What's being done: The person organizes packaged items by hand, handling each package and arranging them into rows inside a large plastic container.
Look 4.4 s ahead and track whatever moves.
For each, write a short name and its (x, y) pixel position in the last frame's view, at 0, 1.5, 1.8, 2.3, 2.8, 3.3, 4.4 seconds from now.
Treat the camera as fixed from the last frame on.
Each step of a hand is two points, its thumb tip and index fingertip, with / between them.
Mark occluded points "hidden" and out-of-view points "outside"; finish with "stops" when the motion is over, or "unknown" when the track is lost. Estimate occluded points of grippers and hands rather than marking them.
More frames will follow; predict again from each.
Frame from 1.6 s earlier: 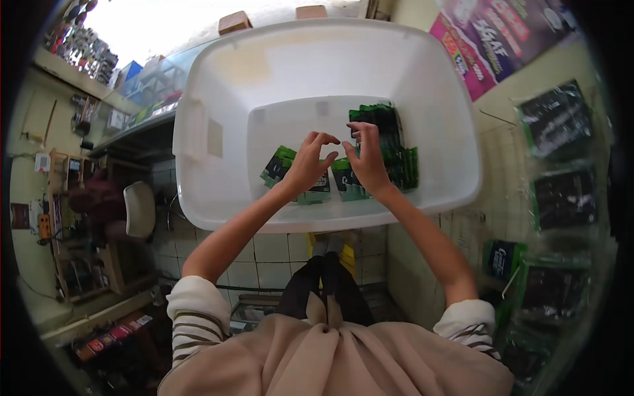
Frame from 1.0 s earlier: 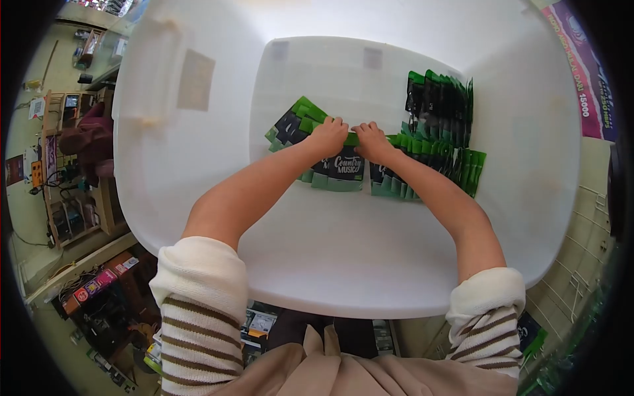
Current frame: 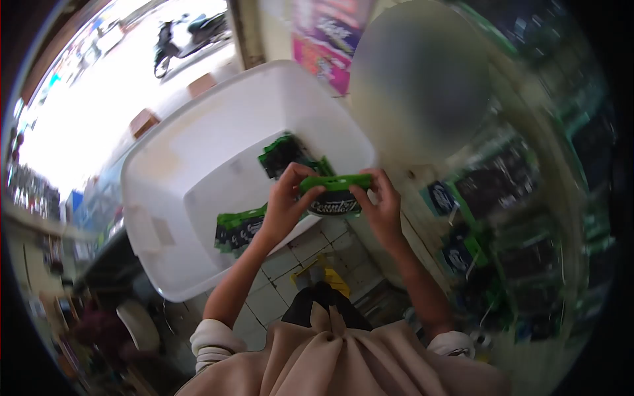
green and black Country Music packet: (335, 196) (438, 232) (438, 216) (444, 198) stops
green and black Country Music packet: (254, 226) (254, 226) (254, 226) (254, 226) (254, 226) (257, 230) (304, 196)
left hand: (320, 189)/(313, 178) (438, 217)/(434, 204) (442, 202)/(437, 189) (401, 213)/(399, 193) (238, 191)/(228, 181) (248, 224)/(243, 213) (292, 182)/(284, 177)
right hand: (352, 187)/(358, 177) (456, 237)/(455, 236) (454, 219)/(456, 217) (401, 238)/(423, 234) (244, 188)/(241, 171) (262, 219)/(253, 206) (322, 186)/(327, 174)

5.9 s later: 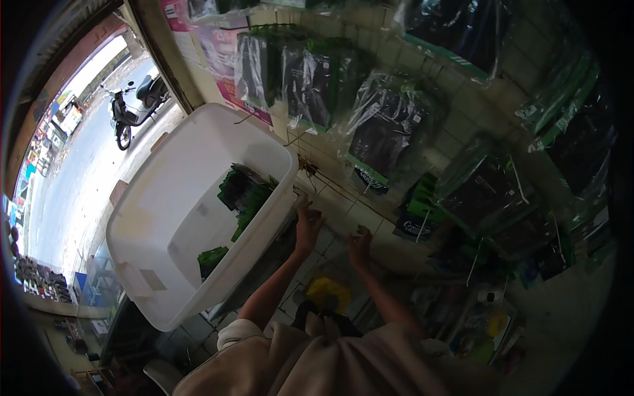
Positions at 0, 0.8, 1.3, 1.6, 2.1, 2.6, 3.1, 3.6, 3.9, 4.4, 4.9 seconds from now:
green and black Country Music packet: (218, 261) (218, 261) (231, 265) (215, 253) (202, 202) (286, 176) (301, 163) (319, 148) (326, 134) stops
left hand: (323, 219)/(310, 203) (196, 243)/(188, 239) (226, 263)/(215, 262) (208, 253)/(204, 252) (191, 202)/(189, 194) (272, 167)/(259, 156) (286, 153)/(282, 148) (309, 146)/(301, 131) (275, 176)/(267, 159) (198, 245)/(190, 237) (226, 266)/(211, 260)
right hand: (349, 234)/(360, 226) (203, 242)/(201, 237) (233, 253)/(225, 245) (216, 242)/(214, 236) (206, 195)/(210, 186) (292, 174)/(300, 169) (304, 154)/(311, 150) (323, 154)/(338, 144) (293, 186)/(304, 170) (208, 243)/(199, 233) (234, 256)/(225, 246)

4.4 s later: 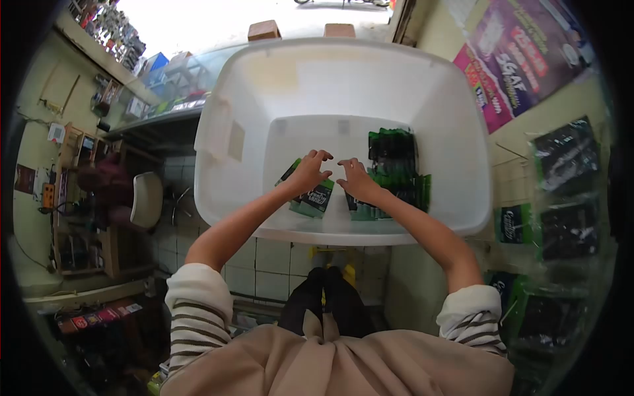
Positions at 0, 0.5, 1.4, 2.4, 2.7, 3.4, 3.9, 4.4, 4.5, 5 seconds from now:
green and black Country Music packet: (316, 198) (317, 198) (444, 186) (497, 239) (510, 225) stops
green and black Country Music packet: hidden hidden (313, 193) (313, 193) (313, 193) (313, 193) (309, 197) (321, 177) (330, 167) (476, 225)
left hand: (330, 173)/(330, 156) (314, 196)/(306, 177) (435, 164)/(436, 153) (506, 222)/(508, 212) (505, 223)/(510, 209) (321, 162)/(320, 151) (307, 186)/(311, 171) (314, 163)/(314, 158) (324, 155)/(323, 150) (478, 203)/(479, 181)
right hand: (338, 180)/(340, 161) (327, 194)/(329, 177) (464, 194)/(469, 194) (513, 241)/(518, 242) (496, 260)/(510, 268) (335, 170)/(338, 158) (319, 188)/(319, 175) (331, 166)/(333, 164) (342, 157)/(345, 152) (488, 242)/(489, 244)

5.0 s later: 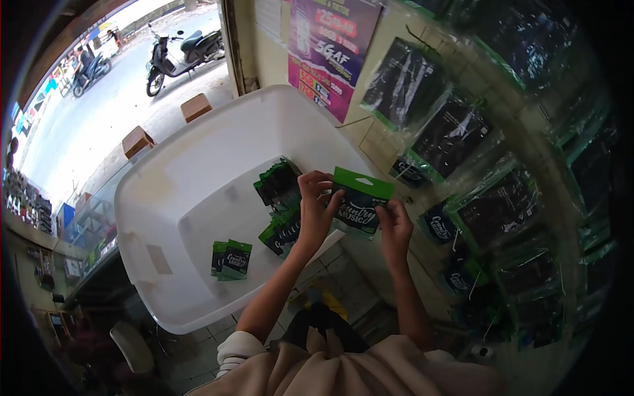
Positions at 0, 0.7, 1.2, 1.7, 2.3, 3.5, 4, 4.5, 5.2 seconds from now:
green and black Country Music packet: (358, 204) (391, 191) (408, 172) stops
green and black Country Music packet: (237, 259) (237, 259) (237, 259) (237, 259) (239, 258) (310, 195) (384, 203) stops
left hand: (339, 190)/(326, 175) (383, 183)/(382, 173) (341, 206)/(338, 194) (223, 241)/(219, 234) (238, 264)/(229, 247) (294, 189)/(286, 166) (374, 197)/(370, 165) (377, 193)/(373, 167) (370, 192)/(379, 174)
right hand: (378, 208)/(381, 208) (408, 194)/(410, 193) (383, 233)/(391, 226) (239, 241)/(239, 234) (249, 253)/(246, 240) (315, 199)/(335, 174) (392, 206)/(411, 192) (394, 203)/(409, 191) (403, 188)/(399, 185)

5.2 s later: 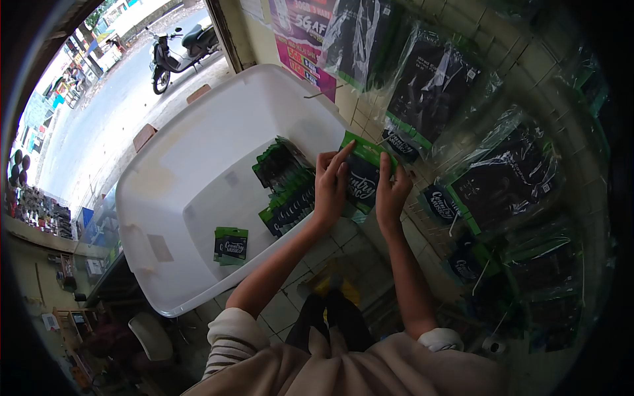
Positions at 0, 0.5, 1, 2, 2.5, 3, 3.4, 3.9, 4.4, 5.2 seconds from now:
green and black Country Music packet: (363, 176) (389, 161) (394, 144) (394, 144) (394, 144) (394, 144) (394, 144) (394, 144) hidden hidden
green and black Country Music packet: (233, 246) (233, 246) (233, 246) (234, 246) (243, 252) (239, 234) (271, 191) (359, 176) (392, 158) (395, 144)
left hand: (343, 165)/(351, 144) (380, 154)/(374, 127) (374, 153)/(357, 126) (227, 237)/(218, 227) (234, 249)/(223, 241) (227, 232)/(224, 224) (250, 196)/(246, 179) (343, 169)/(334, 141) (383, 145)/(375, 127) (296, 173)/(285, 164)
right hand: (384, 158)/(382, 155) (389, 159)/(403, 151) (382, 168)/(400, 164) (238, 235)/(237, 227) (247, 242)/(245, 229) (230, 219)/(231, 215) (277, 178)/(283, 172) (378, 173)/(384, 171) (392, 168)/(402, 165) (326, 180)/(340, 167)

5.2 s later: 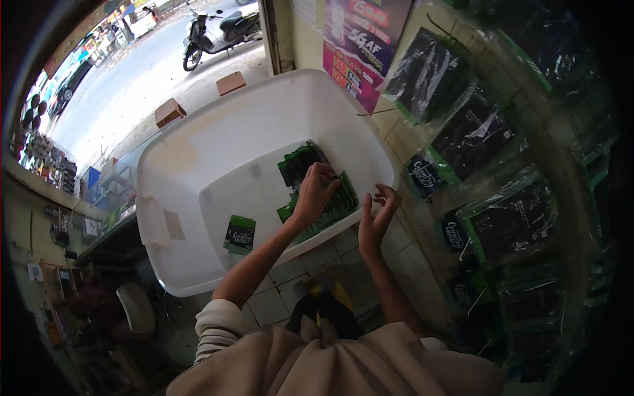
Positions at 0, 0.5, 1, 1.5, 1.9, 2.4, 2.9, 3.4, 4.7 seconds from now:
green and black Country Music packet: (240, 235) (242, 234) (249, 241) (260, 198) (373, 181) (410, 191) (423, 172) stops
green and black Country Music packet: hidden hidden hidden (237, 234) (237, 234) (237, 234) (237, 234) (237, 234) (252, 196)
left hand: (338, 182)/(329, 171) (239, 225)/(229, 221) (243, 236)/(231, 230) (248, 194)/(245, 192) (359, 184)/(349, 154) (400, 194)/(398, 161) (403, 189)/(399, 162) (243, 197)/(232, 182) (246, 201)/(244, 198)
right hand: (368, 194)/(381, 185) (253, 225)/(259, 216) (254, 235)/(262, 229) (258, 192)/(268, 190) (383, 186)/(388, 181) (415, 198)/(420, 198) (421, 209)/(437, 205) (257, 188)/(257, 176) (253, 195)/(266, 189)

